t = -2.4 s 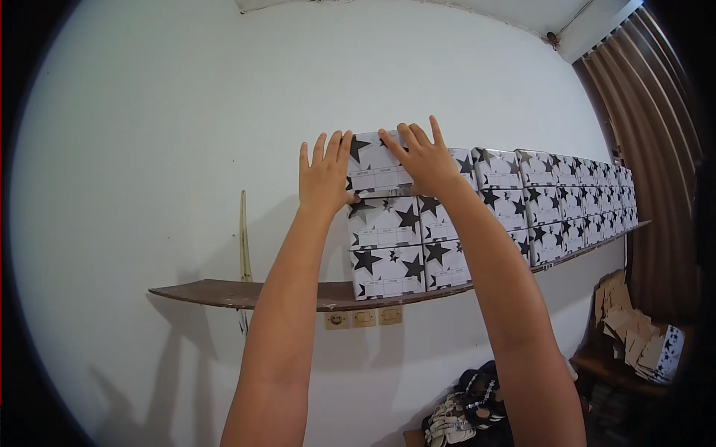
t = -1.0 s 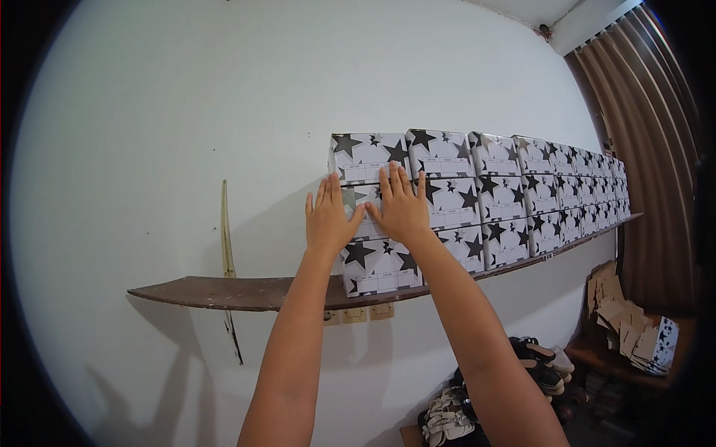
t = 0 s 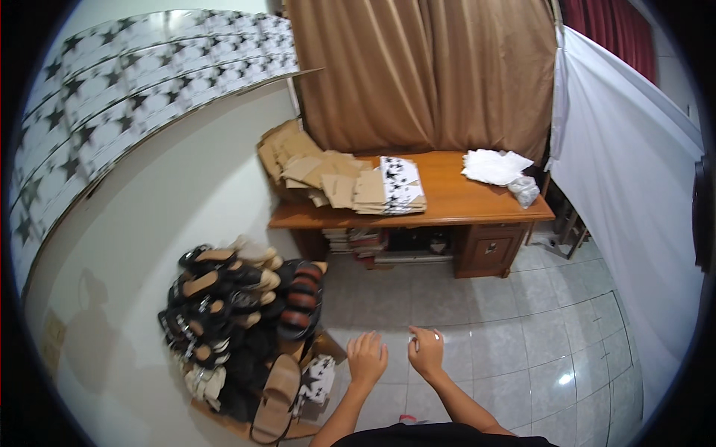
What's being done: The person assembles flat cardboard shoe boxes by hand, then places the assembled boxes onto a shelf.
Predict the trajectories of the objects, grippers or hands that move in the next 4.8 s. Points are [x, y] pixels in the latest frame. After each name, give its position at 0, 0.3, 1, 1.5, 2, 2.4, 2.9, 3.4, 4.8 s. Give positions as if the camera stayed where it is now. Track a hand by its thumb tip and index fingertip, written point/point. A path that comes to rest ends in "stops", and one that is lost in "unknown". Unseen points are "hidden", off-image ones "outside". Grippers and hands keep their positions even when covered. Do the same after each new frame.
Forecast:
white star-patterned shoe box: [398, 184] [398, 184] [398, 184] [398, 184] [398, 179] [398, 179] [399, 177] [440, 158] [458, 178]
left hand: [383, 347]/[378, 337] [425, 305]/[419, 285] [435, 227]/[429, 218] [418, 218]/[408, 206] [412, 194]/[399, 195] [408, 199]/[404, 196] [401, 190]/[394, 181] [434, 176]/[430, 168] [451, 195]/[448, 200]
right hand: [408, 343]/[407, 333] [446, 303]/[452, 284] [440, 227]/[440, 220] [428, 208]/[426, 208] [413, 195]/[415, 197] [408, 199]/[407, 197] [416, 202]/[421, 197] [460, 181]/[463, 182] [466, 181]/[468, 177]

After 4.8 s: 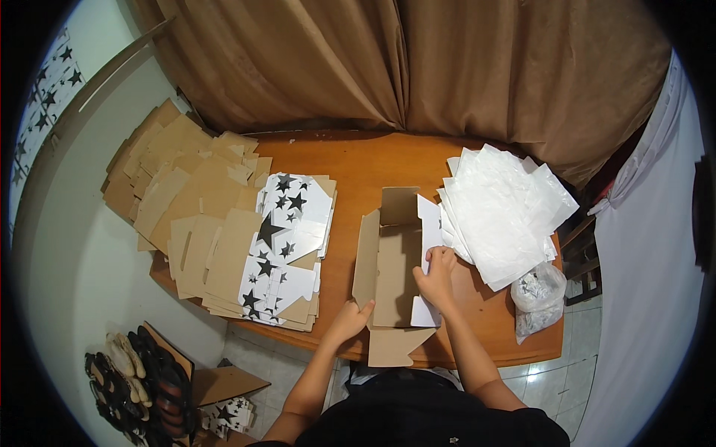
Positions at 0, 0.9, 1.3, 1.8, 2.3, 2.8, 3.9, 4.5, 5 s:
left hand: [374, 304]/[371, 298] [373, 270]/[368, 238] [372, 286]/[373, 258] [372, 339]/[379, 317] [396, 319]/[398, 294] [411, 339]/[399, 306] [394, 256]/[400, 249] [394, 260]/[397, 257] [394, 261]/[389, 248]
right hand: [420, 269]/[429, 258] [405, 279]/[415, 244] [406, 281]/[413, 249] [405, 267]/[420, 235] [405, 267]/[422, 233] [405, 278]/[424, 242] [404, 282]/[424, 250] stops

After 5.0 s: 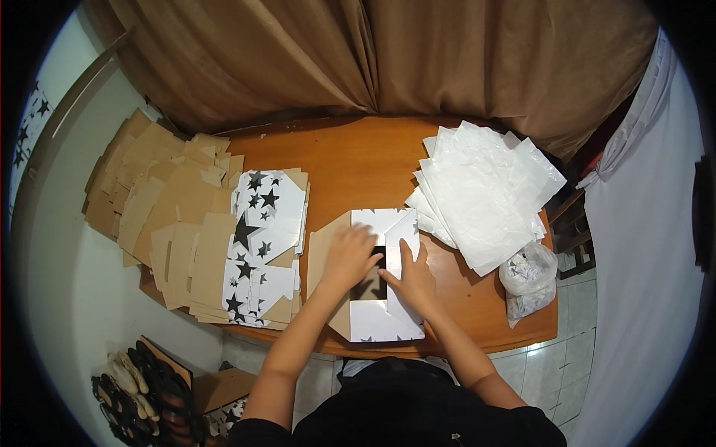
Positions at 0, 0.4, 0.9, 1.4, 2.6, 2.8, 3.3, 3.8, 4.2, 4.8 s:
white star-patterned shoe box: [385, 275] [386, 275] [388, 274] [387, 274] [372, 237] [376, 239] [369, 241] [371, 271] [375, 270] [379, 278]
left hand: [373, 252]/[367, 239] [340, 271]/[341, 257] [381, 294]/[369, 267] [381, 288]/[359, 261] [360, 300]/[352, 278] [376, 312]/[367, 289] [367, 305]/[366, 280] [325, 319]/[326, 309] [311, 299]/[302, 277] [325, 293]/[311, 269]
right hand: [383, 273]/[405, 242] [407, 260]/[416, 240] [412, 259]/[422, 240] [413, 258]/[423, 238] [422, 263]/[418, 259] [411, 252]/[409, 241] [401, 270]/[390, 236] [429, 218]/[435, 210] [347, 310]/[333, 295] [366, 316]/[352, 299]

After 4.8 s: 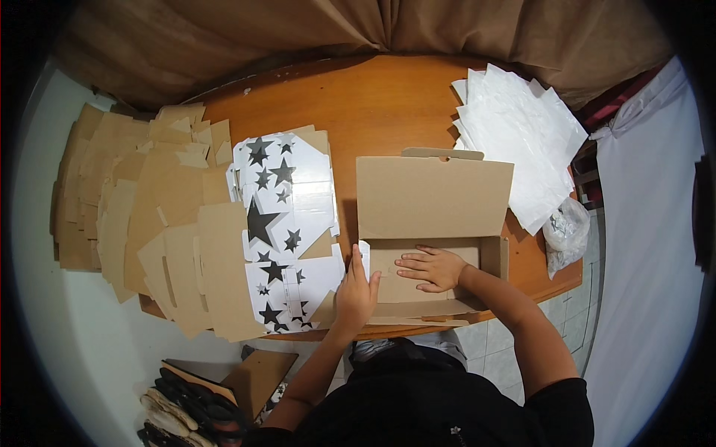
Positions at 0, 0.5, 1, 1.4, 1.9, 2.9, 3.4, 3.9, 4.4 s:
left hand: [377, 275]/[354, 249] [368, 308]/[354, 302] [362, 297]/[349, 285] [422, 312]/[421, 292] [497, 303]/[496, 284] [490, 296]/[484, 290] [390, 332]/[397, 323] [378, 317]/[384, 304] [372, 319]/[381, 310]
right hand: [419, 287]/[401, 271] [372, 262]/[355, 259] [369, 252]/[366, 249] [498, 232]/[492, 214] [500, 255]/[495, 246] [496, 248]/[488, 243] [467, 329]/[457, 325] [466, 314]/[463, 300] [480, 311]/[472, 301]

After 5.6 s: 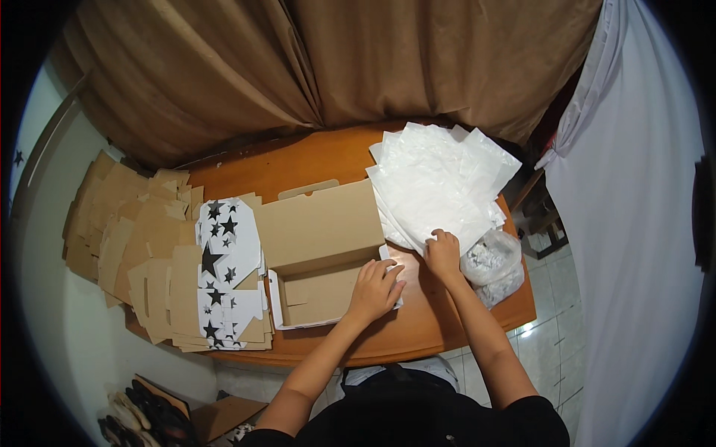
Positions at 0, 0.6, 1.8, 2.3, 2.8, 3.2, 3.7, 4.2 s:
white star-patterned shoe box: [327, 260] [270, 251] [270, 251] [270, 251] [270, 251] [270, 251] [270, 251] [351, 280]
white wrapping paper sheet: [436, 194] [440, 214] [319, 280] [321, 284] [340, 293] [344, 298] [351, 294] [378, 305]
left hand: [401, 284]/[399, 267] [409, 240]/[412, 230] [279, 333]/[279, 323] [309, 317]/[308, 295] [340, 320]/[329, 281] [318, 313]/[316, 279] [315, 307]/[318, 280] [356, 313]/[349, 302]
right hand: [426, 249]/[429, 242] [459, 252]/[461, 248] [400, 293]/[394, 292] [389, 279]/[371, 262] [344, 312]/[331, 279] [376, 313]/[357, 275] [383, 309]/[397, 266] [409, 307]/[411, 297]

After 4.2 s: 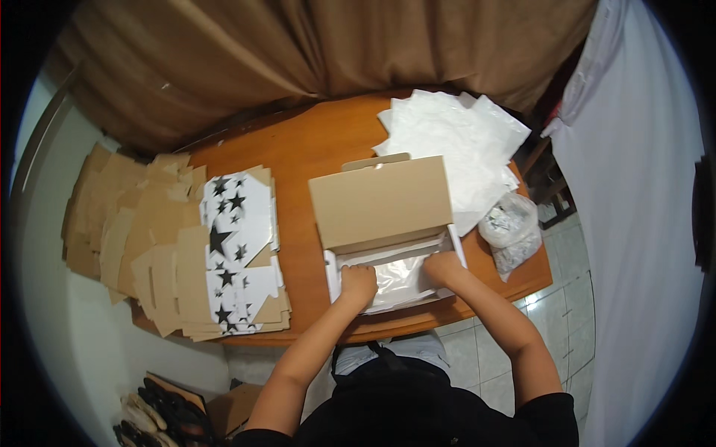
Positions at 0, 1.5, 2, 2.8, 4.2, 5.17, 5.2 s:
white star-patterned shoe box: [388, 237] [396, 233] [407, 206] [463, 162] [377, 272] [350, 287] [351, 285]
left hand: [373, 284]/[365, 274] [337, 312]/[328, 304] [341, 293]/[327, 278] [390, 296]/[384, 281] [343, 283]/[345, 270] [347, 280]/[366, 265] [347, 279]/[367, 264]
right hand: [428, 275]/[429, 265] [416, 246]/[416, 238] [456, 254]/[464, 256] [460, 278]/[477, 283] [437, 283]/[434, 270] [406, 302]/[405, 293] [406, 299]/[407, 291]

